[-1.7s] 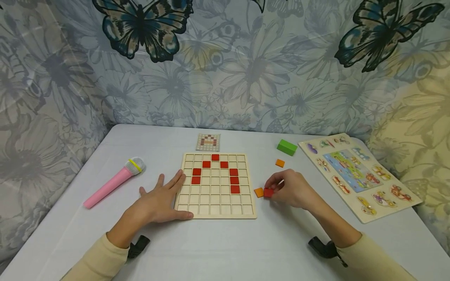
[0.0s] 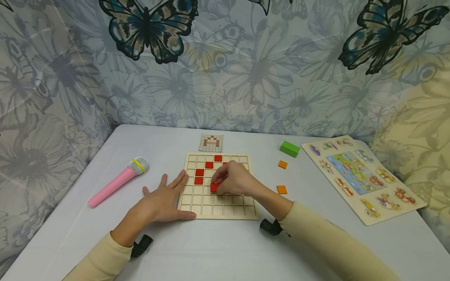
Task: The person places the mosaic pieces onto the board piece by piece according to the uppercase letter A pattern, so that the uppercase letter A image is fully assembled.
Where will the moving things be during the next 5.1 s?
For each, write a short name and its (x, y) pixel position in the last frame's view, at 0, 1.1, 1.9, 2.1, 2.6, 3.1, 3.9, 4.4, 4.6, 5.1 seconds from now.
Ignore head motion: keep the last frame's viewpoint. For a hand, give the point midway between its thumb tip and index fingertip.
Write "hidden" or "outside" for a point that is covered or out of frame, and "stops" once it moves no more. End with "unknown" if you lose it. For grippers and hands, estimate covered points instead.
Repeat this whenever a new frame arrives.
red square tile: (214, 187) (199, 188) stops
right hand: (222, 190) (205, 191) (205, 192) (205, 191) (212, 187) (229, 177) (269, 168) (282, 163) (286, 163) (289, 165)

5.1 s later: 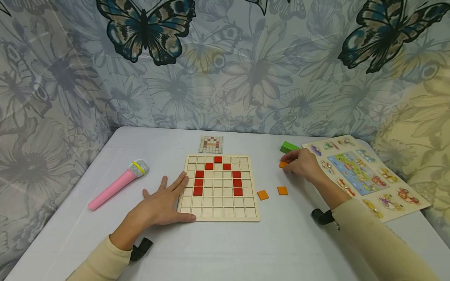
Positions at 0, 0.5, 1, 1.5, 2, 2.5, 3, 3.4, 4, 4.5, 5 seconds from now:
orange square tile: (283, 165) (282, 165) (278, 165) (272, 166) (258, 166) (243, 169) (230, 174) (220, 178) (210, 181) stops
right hand: (289, 166) (287, 166) (284, 166) (277, 167) (264, 168) (248, 171) (235, 176) (225, 180) (216, 184) stops

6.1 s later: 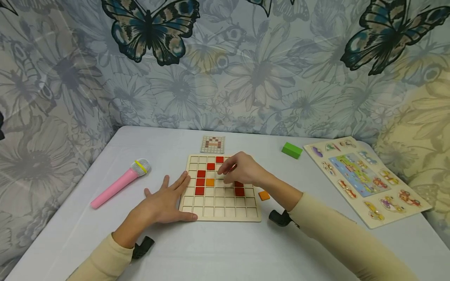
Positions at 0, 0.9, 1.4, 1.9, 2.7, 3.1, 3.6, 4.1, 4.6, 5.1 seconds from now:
orange square tile: (264, 195) (264, 195) (264, 195) (264, 195) (264, 193) (263, 192) (258, 189) (247, 185) (233, 183) (224, 182)
right hand: (228, 179) (264, 189) (271, 197) (271, 197) (270, 197) (269, 195) (263, 191) (252, 188) (239, 185) (230, 186)

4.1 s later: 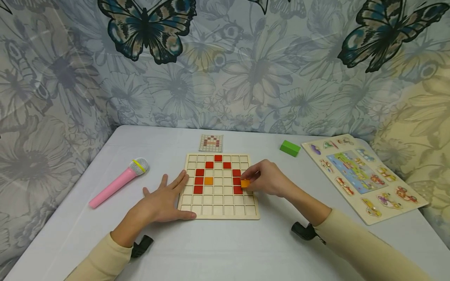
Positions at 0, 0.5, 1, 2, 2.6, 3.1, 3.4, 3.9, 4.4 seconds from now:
orange square tile: (245, 183) (232, 181) (222, 181) (218, 180) stops
right hand: (250, 186) (237, 184) (228, 184) (224, 183) (223, 183) (223, 183) (225, 180) (238, 179) (260, 184)

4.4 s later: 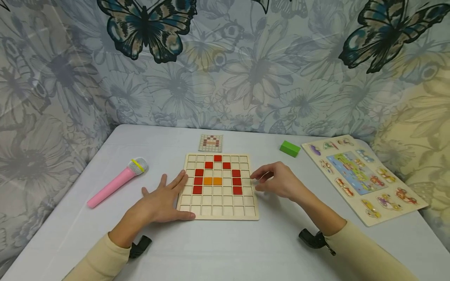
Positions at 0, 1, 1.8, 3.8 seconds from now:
orange square tile: hidden (282, 189) (281, 188) (229, 180)
right hand: (260, 184) (288, 192) (286, 191) (236, 182)

